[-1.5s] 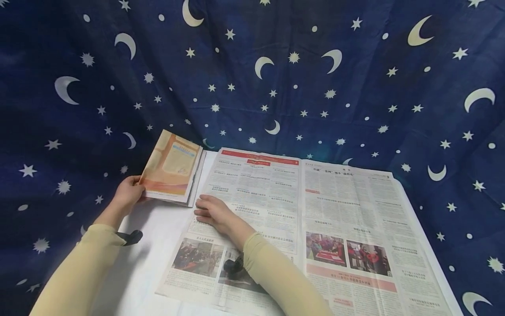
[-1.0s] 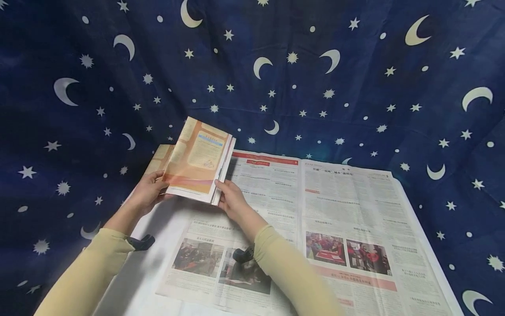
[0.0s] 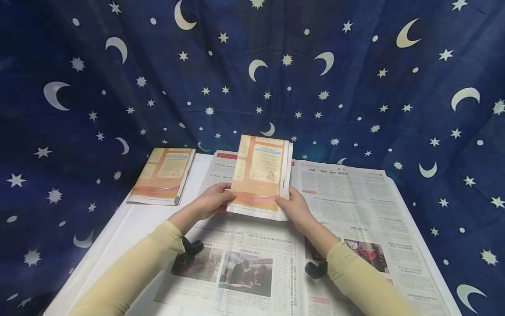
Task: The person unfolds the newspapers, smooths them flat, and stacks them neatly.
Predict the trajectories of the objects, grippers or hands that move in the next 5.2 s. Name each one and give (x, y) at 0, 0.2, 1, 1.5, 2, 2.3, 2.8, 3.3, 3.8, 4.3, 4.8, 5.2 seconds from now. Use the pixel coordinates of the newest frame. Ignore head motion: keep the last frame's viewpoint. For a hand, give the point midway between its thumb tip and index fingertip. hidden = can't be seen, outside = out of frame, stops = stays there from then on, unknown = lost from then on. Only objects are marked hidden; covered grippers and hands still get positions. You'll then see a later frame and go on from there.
newspaper with orange back page: (260, 176) (273, 187) (282, 206) (282, 206) (283, 207) (282, 207) (282, 207) (281, 206) (281, 206) (277, 201) (269, 203) (260, 203)
left hand: (238, 192) (250, 201) (263, 213) (260, 213) (263, 221) (262, 223) (261, 225) (261, 225) (261, 225) (261, 207) (249, 178) (235, 179)
right hand: (278, 191) (290, 200) (302, 218) (304, 217) (320, 218) (321, 214) (315, 219) (307, 227) (296, 230) (286, 219) (253, 211) (238, 222)

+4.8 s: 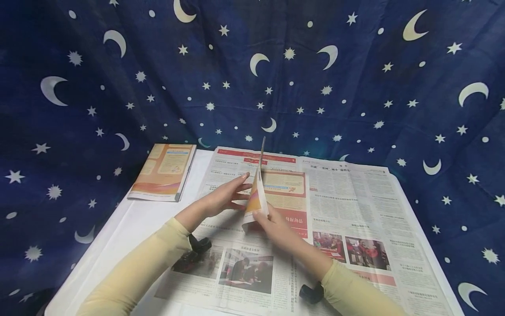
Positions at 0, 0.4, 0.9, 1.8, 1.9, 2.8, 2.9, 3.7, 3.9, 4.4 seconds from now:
newspaper with orange back page: (270, 200) (261, 200) (255, 199) (257, 201) (260, 202) (273, 213) stops
left hand: (250, 175) (236, 176) (217, 188) (212, 195) (213, 196) (226, 202) (226, 201) (228, 198) (226, 196) (231, 198)
right hand: (254, 208) (239, 219) (281, 218) (316, 206) (312, 207) (325, 220) (325, 220) (326, 220) (326, 220) (327, 216)

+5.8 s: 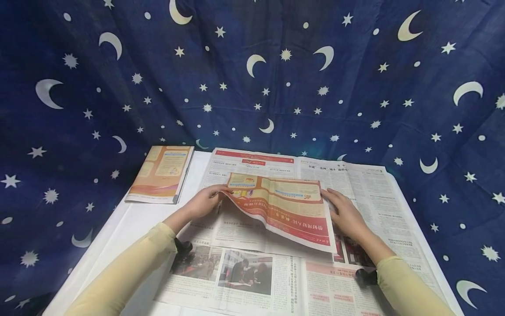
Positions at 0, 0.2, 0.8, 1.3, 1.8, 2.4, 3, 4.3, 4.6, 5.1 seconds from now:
newspaper with orange back page: (275, 212) (275, 211) (276, 208) (277, 209) (282, 205) (282, 204) (283, 206) (284, 220) stops
left hand: (230, 192) (230, 191) (231, 188) (232, 178) (235, 173) (236, 182) (235, 188) (236, 185) stops
right hand: (324, 200) (321, 198) (326, 198) (334, 186) (337, 182) (332, 194) (334, 196) (334, 203) (336, 197) (335, 199)

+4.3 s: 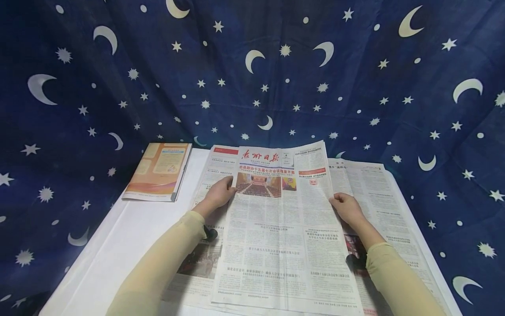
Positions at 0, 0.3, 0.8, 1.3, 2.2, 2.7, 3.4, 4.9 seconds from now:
left hand: (235, 183) (236, 181) (239, 184) (250, 189) unknown
right hand: (333, 201) (335, 195) (334, 197) (339, 202) (332, 198) (329, 196) (321, 196) (335, 199)

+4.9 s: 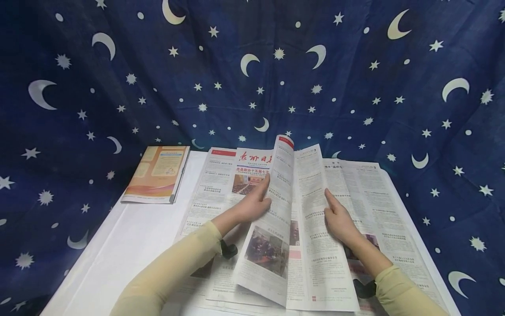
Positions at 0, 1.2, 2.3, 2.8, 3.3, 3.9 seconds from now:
newspaper with orange back page: (288, 221) (279, 219) (271, 217) (276, 217) stops
left hand: (272, 186) (223, 165) (190, 162) (184, 169) (179, 175) (178, 184)
right hand: (330, 198) (350, 191) (384, 189) (396, 191) (399, 197) (394, 207)

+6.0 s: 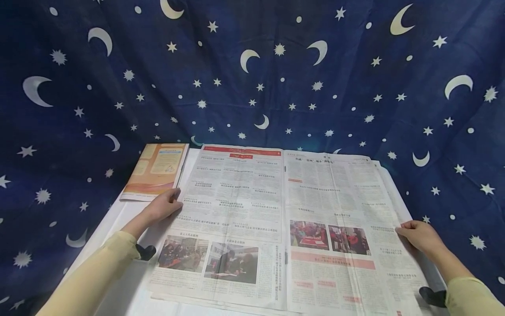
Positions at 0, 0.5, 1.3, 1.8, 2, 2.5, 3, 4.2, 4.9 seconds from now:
left hand: (180, 197) (183, 199) (184, 199) (182, 195) (192, 192) (221, 207) unknown
right hand: (403, 233) (408, 233) (409, 233) (410, 226) (394, 215) (329, 213) (319, 219) (251, 206) (208, 205)

